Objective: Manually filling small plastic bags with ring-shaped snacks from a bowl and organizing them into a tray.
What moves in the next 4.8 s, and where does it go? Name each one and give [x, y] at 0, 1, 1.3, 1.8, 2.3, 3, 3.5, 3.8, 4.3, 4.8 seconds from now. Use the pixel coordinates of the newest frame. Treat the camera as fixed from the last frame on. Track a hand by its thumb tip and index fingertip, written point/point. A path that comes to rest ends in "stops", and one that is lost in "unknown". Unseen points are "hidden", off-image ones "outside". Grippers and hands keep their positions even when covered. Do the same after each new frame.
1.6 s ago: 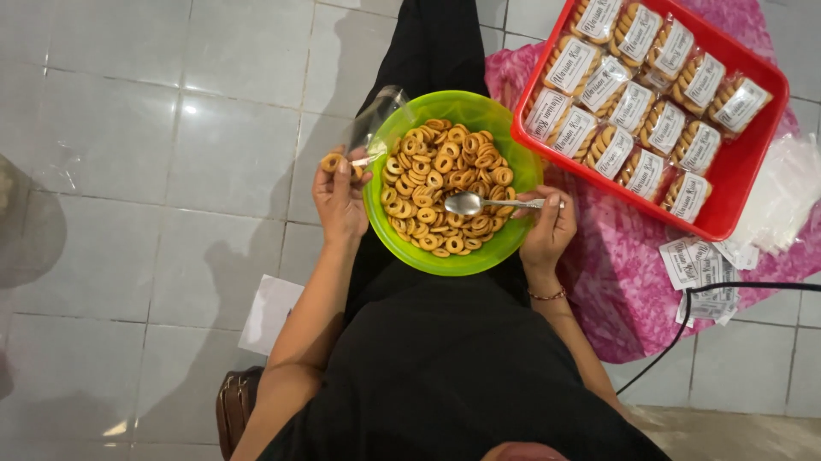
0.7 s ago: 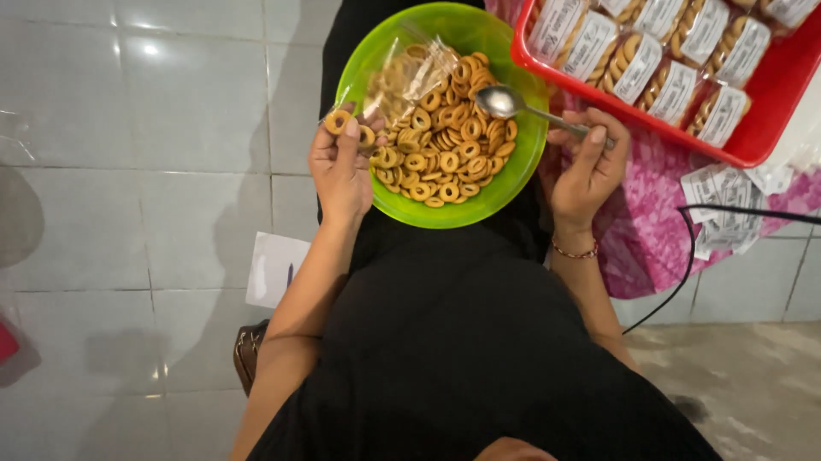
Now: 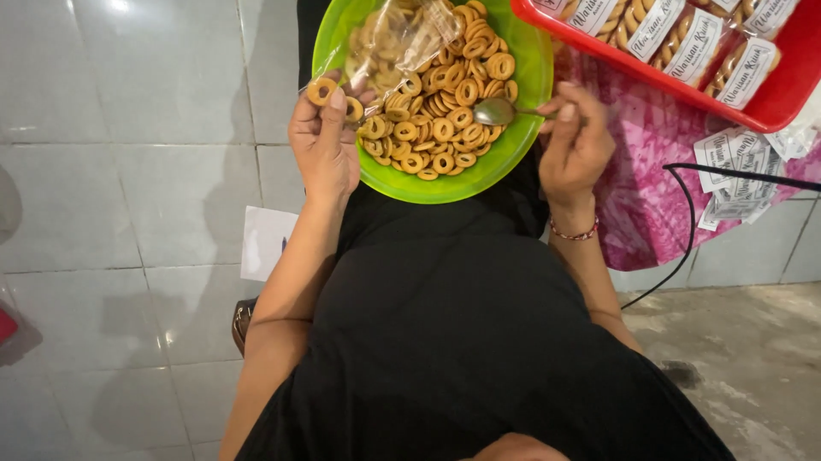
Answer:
metal spoon: [520, 113] [434, 117] [426, 119] [447, 121] [442, 122] [484, 130] [545, 126] [539, 131] stops
small clear plastic bag with ring snacks: [382, 58] [385, 60] [385, 58] [390, 58] [393, 53] [397, 50] [403, 54] stops
ring-shaped snack: hidden hidden hidden hidden [388, 137] [424, 143] [478, 128] stops
left hand: [337, 100]/[336, 76] [339, 104]/[340, 85] [339, 101]/[338, 80] [348, 94]/[344, 74] [351, 92]/[350, 73] [350, 90]/[350, 70] [357, 92]/[357, 70] stops
right hand: [565, 107]/[564, 86] [488, 132]/[482, 115] [477, 142]/[466, 129] [500, 96]/[484, 91] [496, 97]/[478, 101] [563, 98]/[537, 102] [678, 107]/[635, 105] [667, 111]/[625, 112] stops

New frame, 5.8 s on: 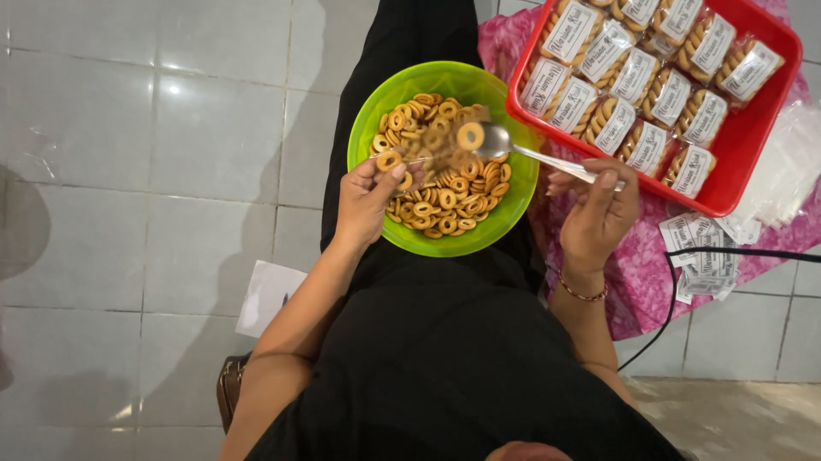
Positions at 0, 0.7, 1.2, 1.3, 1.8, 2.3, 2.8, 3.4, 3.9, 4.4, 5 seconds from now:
metal spoon: [536, 156] [482, 158] [476, 182] [485, 178] [481, 175] [490, 169] [483, 179] [533, 166] [491, 155] [464, 144] [471, 166]
small clear plastic bag with ring snacks: [432, 147] [447, 142] [444, 164] [443, 163] [449, 169] [449, 172] [448, 172] [400, 148] [392, 147] stops
left hand: [404, 166]/[404, 154] [403, 159]/[408, 143] [403, 165]/[407, 153] [402, 166]/[407, 154] [405, 169]/[412, 157] [404, 170]/[411, 158] [404, 172]/[409, 160] [354, 166]/[358, 151] [346, 170]/[349, 151] stops
right hand: [614, 174]/[588, 161] [560, 206]/[536, 184] [548, 213]/[528, 196] [559, 212]/[537, 195] [556, 206]/[535, 192] [570, 201]/[545, 187] [566, 201]/[542, 189] [627, 191]/[599, 175] [538, 174]/[521, 165] [502, 161]/[487, 151] [519, 163]/[499, 162]

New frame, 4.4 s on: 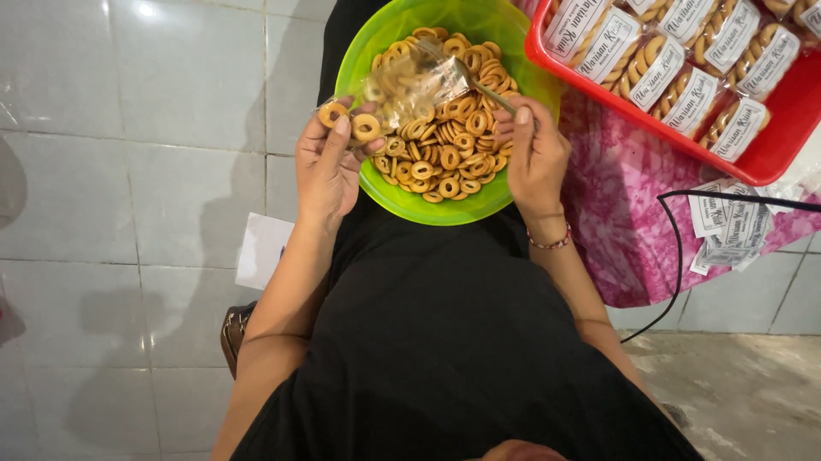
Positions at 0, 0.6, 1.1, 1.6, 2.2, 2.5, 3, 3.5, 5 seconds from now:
metal spoon: [481, 88] [487, 113] [536, 142] [550, 133] [508, 149] [508, 149] [466, 156] [499, 143] [532, 134]
small clear plastic bag with ring snacks: [395, 92] [394, 93] [404, 96] [435, 120] [454, 136] [470, 140] [463, 137] [473, 132] [477, 125]
ring-shaped snack: hidden hidden [466, 125] [472, 104] [437, 141] [443, 144] hidden hidden hidden
left hand: [342, 120]/[347, 98] [344, 121]/[348, 99] [356, 121]/[361, 106] [391, 136]/[398, 122] [422, 165]/[421, 130] [436, 163]/[433, 128] [434, 174]/[434, 142] [433, 177]/[439, 145] [435, 148]/[438, 121]
right hand: [526, 112]/[509, 97] [545, 112]/[520, 109] [636, 144]/[604, 139] [635, 150]/[606, 143] [591, 172]/[564, 160] [603, 140]/[579, 147] [520, 225]/[531, 191] [588, 211]/[584, 179] [628, 151]/[606, 138]

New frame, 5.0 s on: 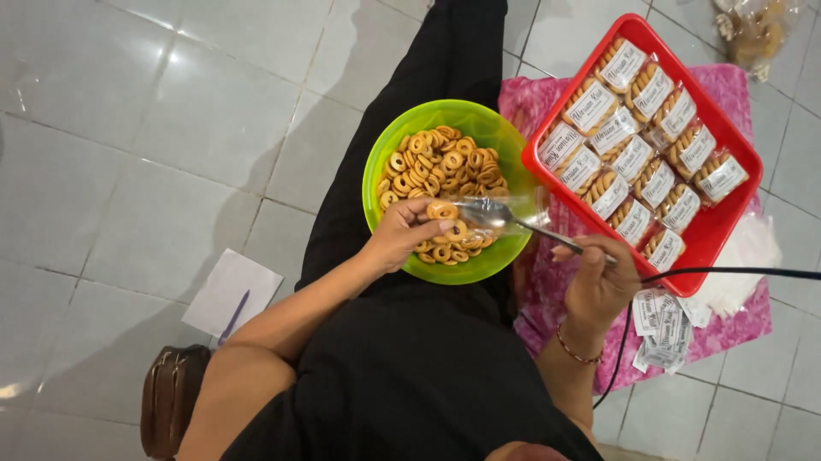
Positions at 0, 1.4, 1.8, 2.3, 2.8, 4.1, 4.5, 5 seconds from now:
metal spoon: [529, 227] [500, 294] [502, 294] [500, 292] [499, 292] [489, 290] stops
small clear plastic bag with ring snacks: [482, 215] [513, 222] [514, 228] [516, 225] [509, 224] stops
left hand: [448, 225]/[451, 206] [461, 245]/[470, 220] [461, 246]/[472, 224] [463, 233]/[474, 221] [471, 227]/[470, 215] [466, 224]/[466, 208] stops
right hand: [597, 247]/[579, 239] [490, 229]/[488, 232] [490, 232]/[489, 233] [502, 229]/[497, 249] [494, 227]/[489, 244] [476, 217]/[483, 207] stops

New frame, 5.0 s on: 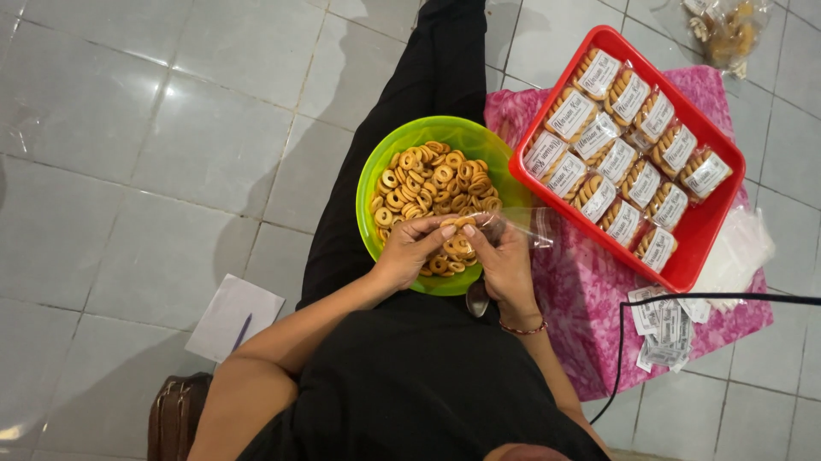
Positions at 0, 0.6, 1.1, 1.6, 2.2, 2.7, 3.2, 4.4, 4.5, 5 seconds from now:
metal spoon: [478, 296] [479, 294] [481, 293] [480, 292] [507, 277] [508, 236] [482, 240] [502, 255] [525, 252] [537, 239]
small clear plastic bag with ring snacks: [494, 229] [493, 230] [497, 232] [494, 233] [443, 199] [429, 193] [423, 194] [426, 202] [428, 204] [436, 219]
ring-shaped snack: hidden hidden hidden hidden hidden hidden [442, 243] [451, 248] [469, 236] [486, 211]
left hand: [450, 230]/[452, 217] [457, 232]/[458, 213] [447, 228]/[453, 218] [452, 237]/[454, 216] [421, 210]/[413, 221] [390, 209]/[389, 204] [381, 213]/[384, 203] [387, 218]/[391, 209] [389, 220]/[393, 211] [403, 229]/[406, 221]
right hand: [463, 227]/[468, 218] [463, 229]/[467, 221] [473, 226]/[469, 218] [472, 226]/[470, 217] [549, 240]/[527, 246] [553, 241]/[545, 230] [506, 242]/[500, 235] [557, 250]/[545, 248] [580, 254]/[567, 249] [587, 253]/[578, 248]

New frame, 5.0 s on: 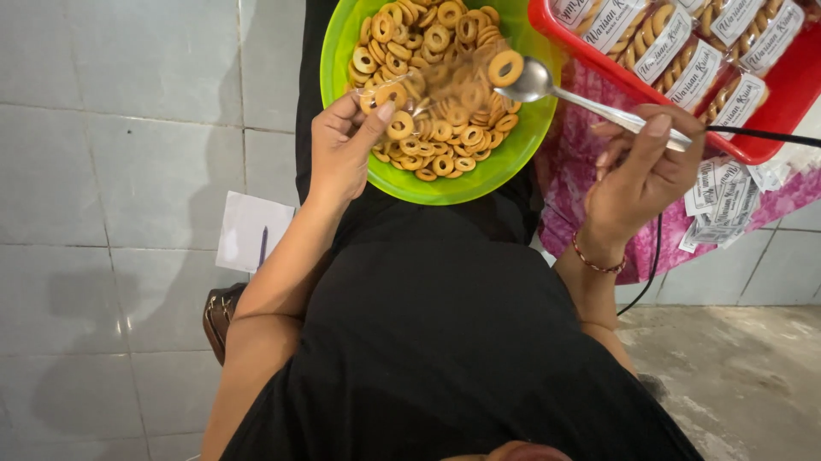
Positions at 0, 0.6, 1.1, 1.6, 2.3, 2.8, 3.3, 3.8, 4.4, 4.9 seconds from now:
metal spoon: [584, 102] [508, 137] [602, 118] [469, 135] [492, 140] [579, 111] [493, 158] [560, 181] [565, 190] [550, 178]
small clear plastic bag with ring snacks: [434, 87] [460, 111] [425, 90] [389, 71] [394, 65] [430, 94] [467, 137] [478, 156] [480, 167] [482, 158]
ring-shaped snack: hidden hidden hidden hidden [424, 149] [499, 75] hidden hidden hidden hidden
left hand: [387, 111]/[392, 95] [412, 109]/[413, 88] [374, 107]/[380, 86] [328, 97]/[334, 82] [341, 99]/[342, 84] [382, 113]/[383, 96] [442, 157]/[434, 122] [433, 180]/[442, 151] [436, 190]/[447, 159] [442, 188]/[454, 154]
right hand: [661, 121]/[647, 112] [564, 159]/[553, 148] [691, 184]/[683, 166] [512, 145]/[504, 138] [558, 122]/[541, 124] [670, 139]/[649, 131] [550, 208]/[538, 182] [638, 258]/[635, 225] [650, 268]/[646, 232] [615, 236]/[611, 205]

